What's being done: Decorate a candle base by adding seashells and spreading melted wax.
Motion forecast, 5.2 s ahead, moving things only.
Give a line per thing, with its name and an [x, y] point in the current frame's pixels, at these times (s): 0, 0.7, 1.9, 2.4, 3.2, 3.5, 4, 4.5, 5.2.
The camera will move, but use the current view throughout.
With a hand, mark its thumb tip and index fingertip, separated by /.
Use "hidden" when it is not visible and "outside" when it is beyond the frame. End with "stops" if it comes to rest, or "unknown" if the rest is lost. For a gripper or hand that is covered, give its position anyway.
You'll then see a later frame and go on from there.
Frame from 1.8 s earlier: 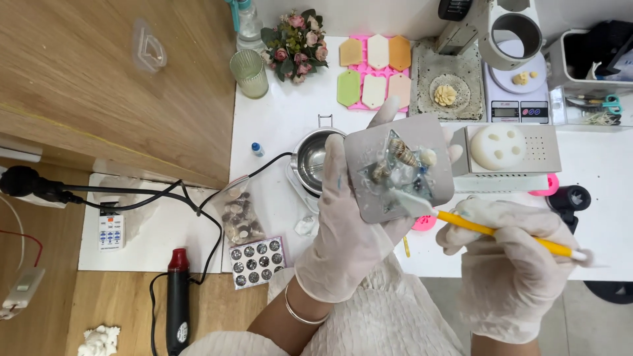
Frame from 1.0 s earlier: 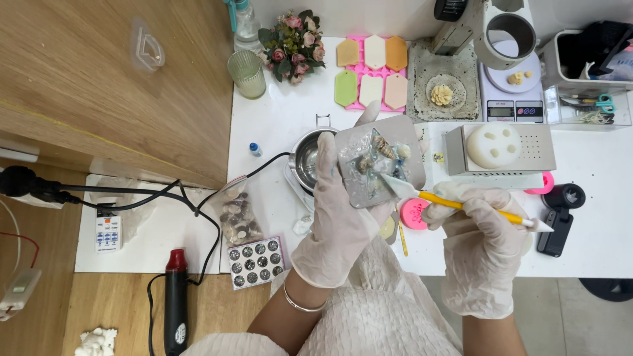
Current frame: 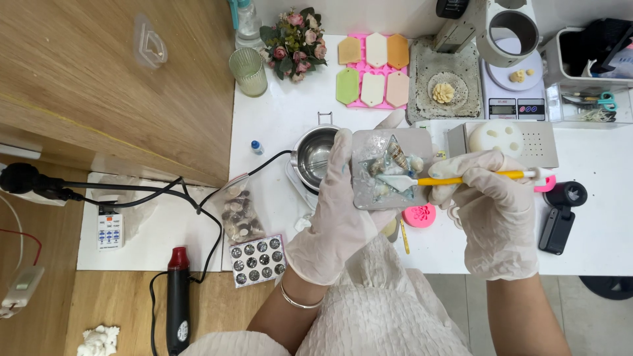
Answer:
gray square star mold with seashells: [392, 168] [390, 168] [388, 168] [385, 165] [379, 164] stops
yellow-handled sculpting tool with white tips: [465, 179] [471, 176] [462, 181] [470, 188] [477, 188] [474, 189] [474, 185] [483, 184] [477, 184]
left hand: [406, 176]/[395, 118] [332, 131]/[395, 115] [326, 136]/[387, 112] [319, 135]/[382, 108] [375, 166]/[372, 109] [309, 136]/[374, 105] stops
right hand: [474, 176]/[466, 184] [492, 166]/[466, 176] [481, 175]/[471, 183] [493, 177]/[478, 190] [502, 182]/[479, 191] [499, 183]/[483, 196] [499, 180]/[481, 188] [508, 180]/[488, 188] [504, 178]/[488, 188]

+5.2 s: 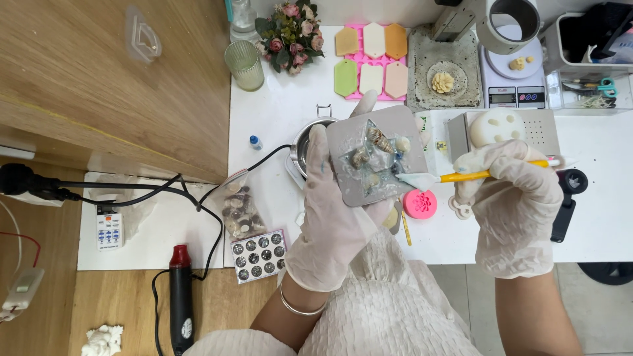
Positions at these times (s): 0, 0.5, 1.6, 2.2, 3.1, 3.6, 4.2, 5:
gray square star mold with seashells: [376, 155] [373, 152] [363, 149] [363, 147] [360, 145] [361, 156] [355, 155] [357, 152]
yellow-handled sculpting tool with white tips: [480, 174] [483, 177] [482, 181] [475, 184] [475, 203] [459, 254] [454, 270] [446, 260]
left hand: [305, 126]/[372, 95] [340, 140]/[367, 93] [291, 128]/[349, 89] [323, 138]/[347, 89] [315, 147]/[325, 100] [297, 193]/[305, 121] [280, 188]/[300, 116] [288, 174]/[310, 117]
right hand: [507, 168]/[491, 178] [509, 175]/[498, 182] [502, 178]/[486, 181] [498, 180]/[478, 184] [499, 202]/[477, 201] [472, 253]/[456, 226] [463, 271]/[448, 242] [448, 254]/[437, 227]

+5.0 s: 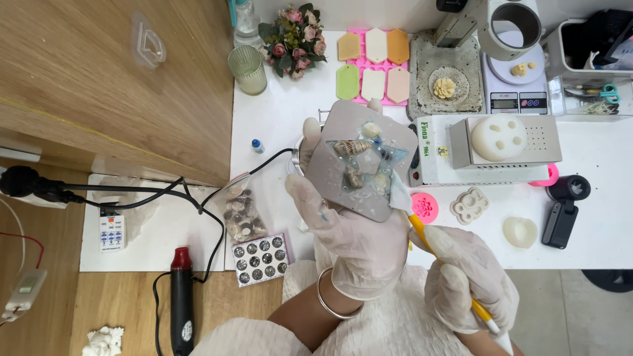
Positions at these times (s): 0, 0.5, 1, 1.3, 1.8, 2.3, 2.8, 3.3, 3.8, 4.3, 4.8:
gray square star mold with seashells: [361, 160] [362, 161] [354, 164] [349, 173] [339, 173] [348, 170] [348, 171] [345, 171] [346, 170] [350, 167] [382, 159]
yellow-handled sculpting tool with white tips: [450, 267] [450, 269] [441, 269] [420, 274] [420, 289] [481, 235] [469, 259] [465, 261] [466, 267] [468, 257] [480, 221]
left hand: [293, 181]/[314, 125] [326, 170]/[318, 129] [305, 207]/[304, 145] [312, 233]/[298, 167] [299, 228]/[292, 160] [283, 211]/[295, 139] [287, 214]/[296, 140] [288, 215]/[289, 141] [290, 216]/[292, 138] [283, 203]/[297, 131] [404, 177]/[341, 119]
right hand: [452, 261]/[441, 234] [454, 264]/[444, 239] [438, 265]/[436, 236] [428, 289]/[426, 255] [416, 289]/[410, 262] [499, 231]/[468, 216] [483, 260]/[465, 247] [483, 263]/[460, 246] [486, 266]/[458, 248] [496, 259]/[471, 245] [502, 221]/[477, 224]

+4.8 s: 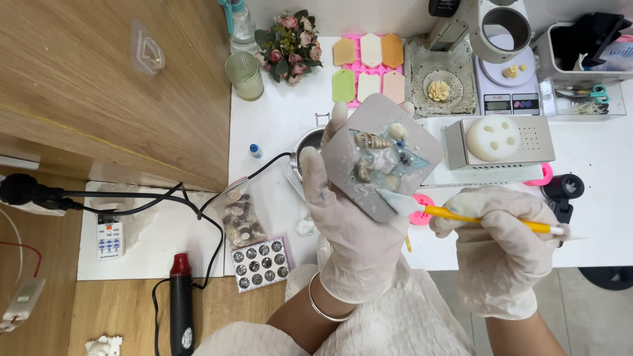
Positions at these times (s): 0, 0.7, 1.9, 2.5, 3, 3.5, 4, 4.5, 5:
gray square star mold with seashells: [381, 157] [384, 157] [382, 158] [371, 160] [355, 163] [359, 162] [381, 160] stops
yellow-handled sculpting tool with white tips: [479, 219] [475, 253] [480, 233] [489, 247] [442, 277] [495, 254] [485, 205] [478, 211] [480, 209]
left hand: [403, 175]/[339, 119] [312, 147]/[357, 107] [306, 149]/[353, 103] [325, 161]/[336, 116] [331, 167]/[320, 125] [289, 166]/[318, 116] [366, 168]/[352, 114] [303, 154]/[348, 110] [356, 165]/[349, 122]
right hand: [500, 218]/[476, 222] [471, 257]/[460, 238] [503, 235]/[465, 225] [502, 241]/[477, 225] [450, 276]/[441, 247] [490, 253]/[474, 233] [499, 200]/[476, 206] [493, 205]/[468, 211] [496, 203]/[467, 207]

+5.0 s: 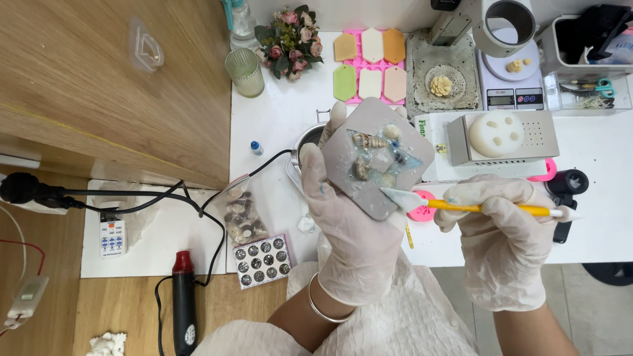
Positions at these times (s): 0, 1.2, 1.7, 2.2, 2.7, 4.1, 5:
gray square star mold with seashells: [377, 158] [347, 164] [346, 164] [349, 164] [359, 165] [392, 158] [406, 172]
yellow-handled sculpting tool with white tips: [480, 208] [464, 252] [469, 245] [475, 248] [472, 257] [546, 184] [497, 188]
left hand: [354, 165]/[347, 121] [281, 191]/[297, 130] [279, 190]/[300, 129] [277, 184]/[300, 125] [285, 182]/[314, 126] [307, 128]/[388, 94] [337, 125]/[429, 116]
right hand: [496, 202]/[466, 206] [479, 248]/[448, 232] [488, 242]/[460, 235] [492, 247]/[459, 233] [483, 259]/[451, 247] [562, 187]/[545, 195] [500, 189]/[489, 182]

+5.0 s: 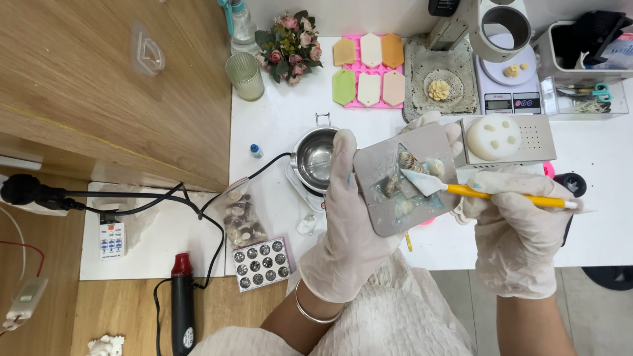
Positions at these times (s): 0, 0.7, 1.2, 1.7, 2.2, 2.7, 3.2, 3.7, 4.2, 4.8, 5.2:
gray square star mold with seashells: [407, 179] [403, 178] [397, 177] [395, 177] [398, 177] [400, 179] [398, 177] [397, 176] [393, 175] [393, 174] [387, 174]
yellow-handled sculpting tool with white tips: [497, 196] [486, 199] [482, 201] [480, 200] [492, 195] [492, 188] [481, 206] [482, 208] [484, 213] [491, 216] [478, 248]
left hand: [338, 132]/[430, 124] [329, 141]/[412, 117] [320, 144]/[403, 115] [320, 144]/[403, 114] [324, 141]/[409, 116] [327, 138]/[414, 116] [321, 142]/[407, 114] [321, 141]/[406, 111] [316, 142]/[400, 109] [317, 141]/[397, 107] [325, 171]/[366, 103]
right hand: [501, 197]/[489, 189] [491, 197]/[478, 187] [489, 199]/[474, 192] [487, 197]/[474, 189] [500, 196]/[484, 187] [504, 190]/[487, 186] [489, 205]/[475, 197] [490, 207]/[475, 199] [492, 213]/[479, 203] [502, 216]/[485, 208] [487, 244]/[472, 235]

